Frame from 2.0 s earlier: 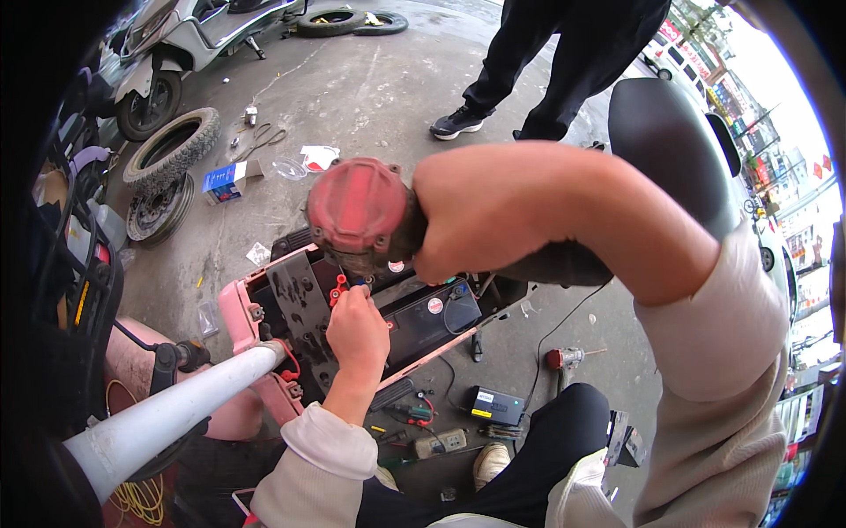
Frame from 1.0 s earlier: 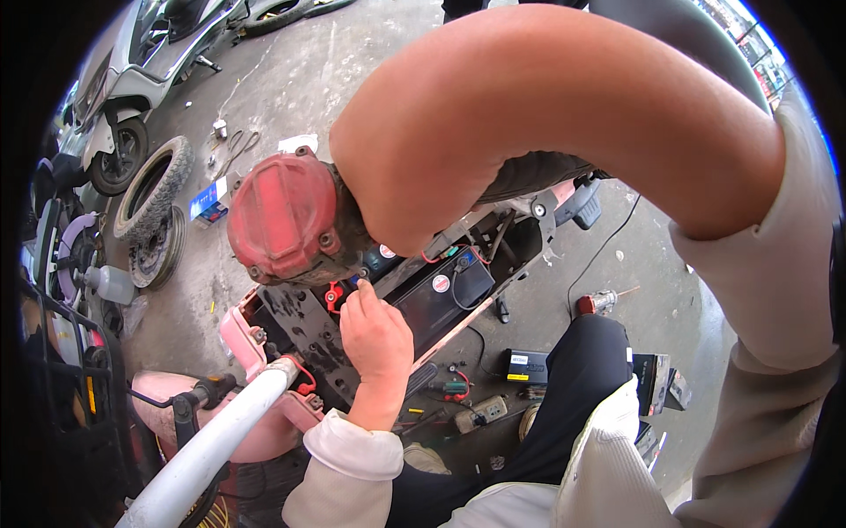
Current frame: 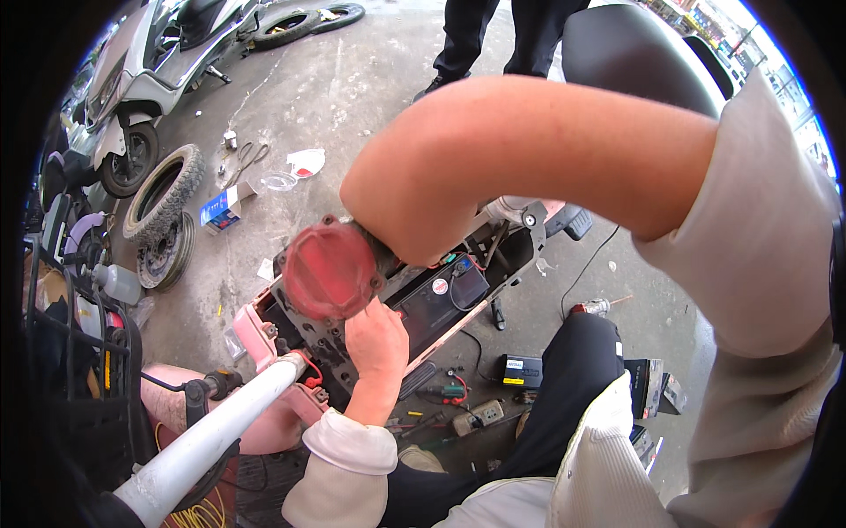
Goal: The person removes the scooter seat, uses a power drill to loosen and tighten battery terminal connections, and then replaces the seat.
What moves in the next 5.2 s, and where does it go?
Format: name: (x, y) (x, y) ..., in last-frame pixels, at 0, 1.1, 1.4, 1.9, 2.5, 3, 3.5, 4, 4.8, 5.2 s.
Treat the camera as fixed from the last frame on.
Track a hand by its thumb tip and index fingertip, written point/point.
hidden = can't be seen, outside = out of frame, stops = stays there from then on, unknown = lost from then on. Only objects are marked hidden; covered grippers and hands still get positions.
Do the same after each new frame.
red and grey cordless drill with long bit: (337, 268) (567, 321) (550, 337) (553, 321) (536, 312) (544, 311) (556, 315) (571, 320) (543, 311) (548, 303)
left hand: (380, 309)/(364, 286) (352, 290)/(343, 290) (341, 293)/(329, 292) (346, 273)/(352, 247) (351, 282)/(348, 274) (341, 281)/(341, 274) (344, 278)/(351, 268) (346, 283)/(345, 274) (346, 289)/(339, 284) (356, 291)/(352, 289)
right hand: (426, 216)/(429, 203) (554, 366)/(551, 336) (552, 374)/(546, 351) (550, 356)/(544, 325) (536, 350)/(531, 332) (540, 349)/(533, 329) (551, 357)/(546, 331) (561, 357)/(553, 335) (538, 349)/(535, 330) (544, 347)/(534, 316)

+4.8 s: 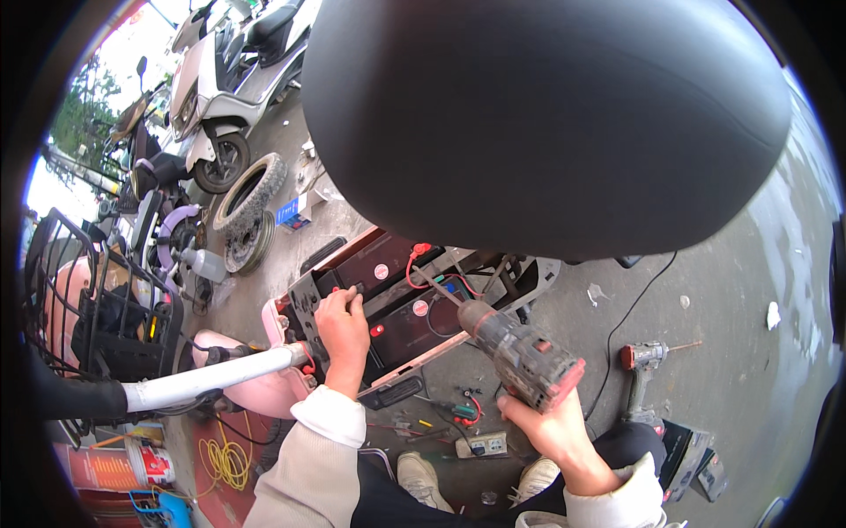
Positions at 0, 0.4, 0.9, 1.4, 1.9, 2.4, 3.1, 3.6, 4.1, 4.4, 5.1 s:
red and grey cordless drill with long bit: (526, 359) (541, 350) (545, 359) (540, 372) (527, 364) (517, 365) (522, 378) (535, 356) (546, 357) (584, 410) (529, 453)
left hand: (359, 297)/(354, 292) (364, 300)/(362, 297) (362, 293)/(357, 289) (356, 298)/(340, 280) (337, 299)/(335, 294) (332, 304)/(333, 298) (334, 305)/(329, 298) (333, 308)/(329, 296) (331, 306)/(315, 288) (353, 422)/(352, 415) (372, 442)/(368, 440)
right hand: (502, 400)/(511, 378) (518, 400)/(521, 362) (516, 404)/(525, 385) (510, 422)/(516, 384) (499, 408)/(509, 383) (493, 412)/(501, 382) (489, 421)/(495, 392) (510, 406)/(515, 373) (516, 406)/(517, 373) (546, 466)/(548, 421) (495, 499)/(509, 449)

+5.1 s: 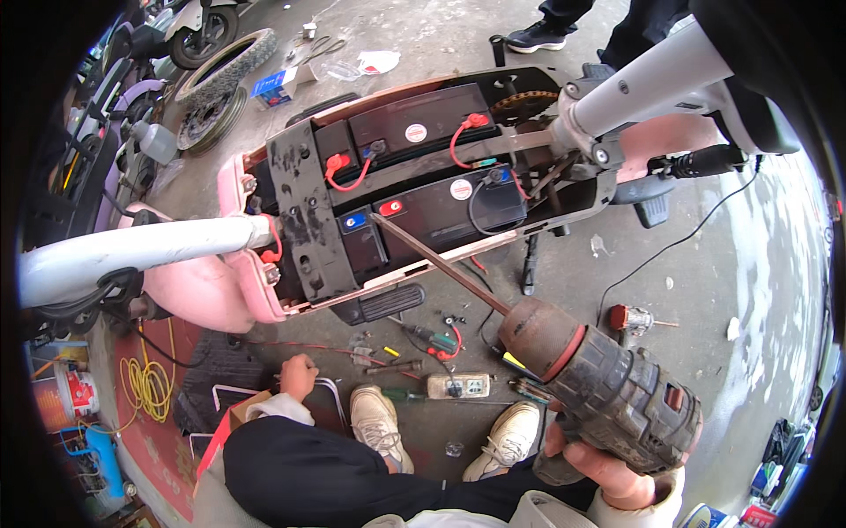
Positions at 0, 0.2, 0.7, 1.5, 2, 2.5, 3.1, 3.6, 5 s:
red and grey cordless drill with long bit: (611, 392) (626, 380) (636, 418) (661, 406) (685, 372) (673, 331) (618, 332) (592, 327) (474, 240)
short red jumper cable with terminal caps: (457, 341) (457, 341) (457, 341) (457, 341) (463, 353) (467, 364) (361, 234) (343, 234) (378, 209)
small silver terminal screw: hidden hidden (344, 254) (375, 166) (404, 98) (393, 94) (381, 178) (381, 191) (367, 190)
left hand: (315, 369)/(310, 366) (323, 371)/(325, 366) (304, 253)/(326, 234) (332, 227)/(418, 210) (462, 330)/(446, 325) (462, 348)/(451, 341) (363, 173)/(371, 170) (359, 189)/(360, 181) (382, 196)/(387, 185)
right hand: (569, 455)/(573, 387) (580, 452)/(572, 389) (596, 481)/(573, 418) (599, 476)/(583, 429) (631, 444)/(614, 384) (639, 404)/(610, 348) (575, 387)/(574, 333) (553, 382)/(556, 340) (523, 276)/(544, 255)

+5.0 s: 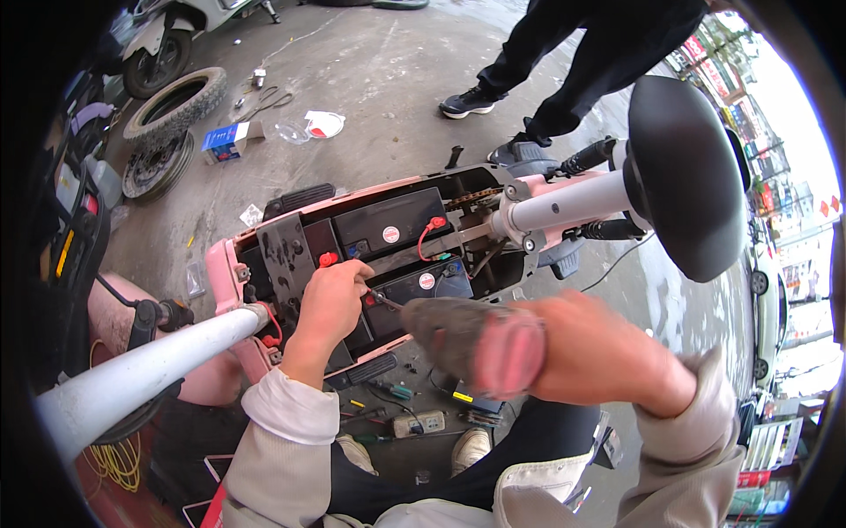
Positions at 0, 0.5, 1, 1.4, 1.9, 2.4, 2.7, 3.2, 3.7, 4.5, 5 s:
red and grey cordless drill with long bit: (478, 346) (446, 336) (446, 311) (447, 325) (427, 390) (567, 365) (581, 359) (554, 406) (565, 394) (558, 381) (553, 377)
short red jumper cable with terminal caps: (368, 298) (377, 298) (379, 299) (380, 299) (381, 300) (355, 274) (369, 272) stops
small silver terminal screw: (370, 290) hidden hidden hidden (397, 299) (387, 298) stops
left hand: (366, 285)/(368, 274) (377, 282)/(381, 279) (368, 279)/(375, 273) (367, 282)/(372, 278) (380, 283)/(386, 281) (332, 289)/(337, 267) (361, 356)/(362, 345) (306, 436)/(292, 421) (301, 428)/(297, 427) (365, 287)/(371, 275) (368, 290)/(375, 284)
right hand: (510, 366)/(515, 350) (523, 335)/(521, 321) (516, 331)/(524, 311) (517, 337)/(524, 319) (518, 379)/(521, 359) (545, 414)/(525, 386) (569, 411)/(540, 384) (549, 456)/(520, 433) (552, 442)/(529, 419) (541, 432)/(516, 410) (539, 429)/(511, 407)

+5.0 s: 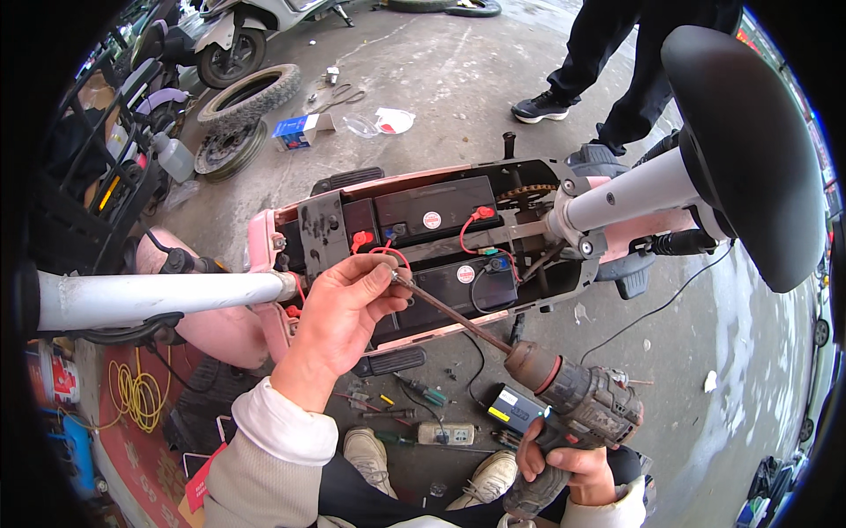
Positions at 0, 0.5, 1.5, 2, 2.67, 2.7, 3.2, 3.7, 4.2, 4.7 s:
red and grey cordless drill with long bit: (584, 400) (551, 438) (538, 406) (523, 405) (502, 406) (503, 406) (305, 298) (266, 289) (270, 277) (365, 427)
short red jumper cable with terminal caps: (389, 251) (389, 251) (384, 258) (394, 265) (390, 268) (390, 266) hidden hidden hidden hidden
small silver terminal screw: (394, 276) (392, 285) (388, 286) (382, 297) (379, 299) (379, 297) hidden hidden hidden hidden
left hand: (381, 267)/(391, 261) (383, 269)/(393, 269) (370, 289)/(368, 264) (373, 294)/(377, 273) (367, 280)/(370, 271) (368, 279)/(371, 270) (387, 274)/(389, 264) (355, 281)/(355, 271) stops
right hand: (553, 460)/(528, 428) (521, 464)/(526, 438) (512, 448)/(514, 425) (503, 444)/(506, 424) (487, 452)/(491, 418) (487, 453)/(491, 419) (454, 314)/(465, 304) (399, 273)/(410, 267) (399, 273)/(408, 263) (398, 298)/(404, 285)

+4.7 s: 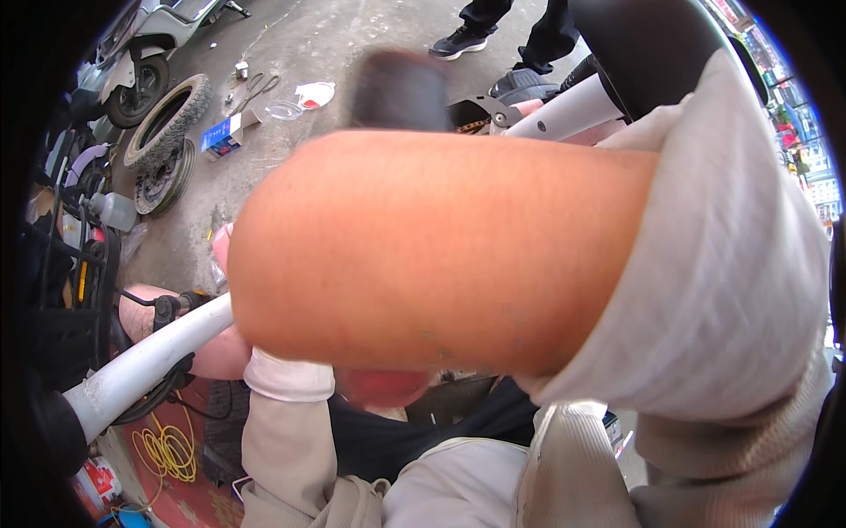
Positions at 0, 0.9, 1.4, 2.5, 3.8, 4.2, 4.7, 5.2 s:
red and grey cordless drill with long bit: (386, 380) (485, 373) (476, 372) (471, 370) (481, 341) (483, 337) (483, 352) (483, 366)
left hand: (330, 255)/(326, 245) (335, 257)/(324, 248) (335, 265)/(314, 252) (339, 276)/(333, 273) (333, 276)/(314, 256) (382, 259)/(346, 261) (362, 238)/(339, 250) (381, 274)/(354, 272)
right hand: (378, 268)/(377, 254) (514, 377)/(504, 362) (511, 371)/(498, 358) (508, 376)/(497, 359) (512, 345)/(504, 333) (518, 344)/(513, 330) (517, 359)/(515, 347) (518, 374)/(517, 360)

